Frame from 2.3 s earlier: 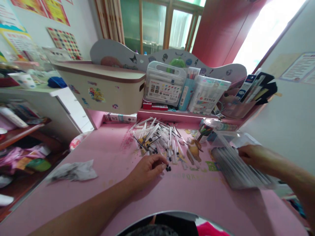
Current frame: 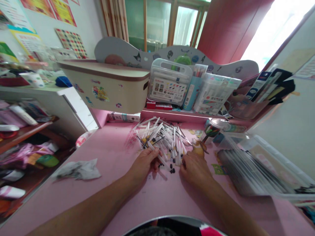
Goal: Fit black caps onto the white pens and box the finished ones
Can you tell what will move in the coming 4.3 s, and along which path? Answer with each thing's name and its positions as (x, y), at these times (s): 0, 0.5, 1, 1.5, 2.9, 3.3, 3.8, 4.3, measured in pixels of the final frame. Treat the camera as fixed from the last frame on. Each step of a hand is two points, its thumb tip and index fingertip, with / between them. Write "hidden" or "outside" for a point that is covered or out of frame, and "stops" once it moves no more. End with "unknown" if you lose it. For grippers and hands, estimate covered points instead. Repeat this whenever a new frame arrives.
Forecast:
white pen barrel: (162, 160) (159, 158) (156, 152) (154, 151) (157, 152) (158, 152) (160, 153) (161, 152)
left hand: (161, 149)/(161, 156) (161, 149)/(161, 155) (151, 143)/(153, 149) (148, 143)/(151, 147) (153, 145)/(155, 147) (153, 146)/(156, 148) (156, 148)/(159, 149) (158, 149)/(161, 148)
right hand: (184, 164)/(184, 166) (188, 163)/(190, 167) (201, 173)/(203, 174) (200, 175)/(203, 174) (191, 152)/(190, 153) (186, 156)/(185, 158) (184, 157)/(181, 158) (176, 160)/(174, 157)

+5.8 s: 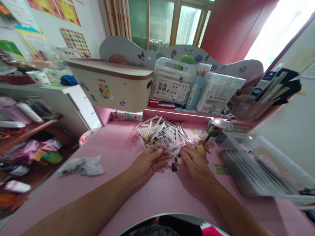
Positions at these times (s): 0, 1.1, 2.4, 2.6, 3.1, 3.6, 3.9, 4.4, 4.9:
white pen barrel: (163, 151) (163, 151) (147, 153) (149, 153) (156, 165) (167, 161) (169, 162) stops
translucent pen cap: hidden hidden hidden hidden hidden (183, 155) (180, 156) (177, 158) (177, 159)
left hand: (163, 150)/(164, 148) (164, 150)/(165, 149) (148, 137)/(153, 144) (151, 140)/(156, 145) (168, 153)/(170, 157) (173, 160)/(177, 166) (172, 161)/(178, 169) (171, 163)/(174, 169) (170, 164)/(173, 169)

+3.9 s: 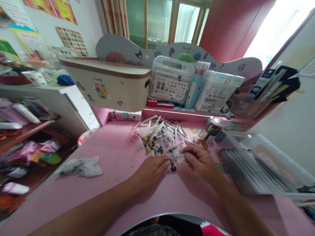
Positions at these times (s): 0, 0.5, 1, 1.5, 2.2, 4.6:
white pen barrel: (168, 161) (169, 161) (169, 161) (174, 155) (192, 150) hidden
left hand: (171, 161)/(177, 169) (170, 163)/(173, 169) (169, 164)/(172, 169) (166, 158)/(169, 160) (167, 160)/(165, 141) unknown
right hand: (184, 154)/(182, 154) (180, 156)/(179, 157) (178, 157)/(179, 159) (186, 154)/(186, 157) (195, 157)/(185, 149) (190, 154)/(186, 146)

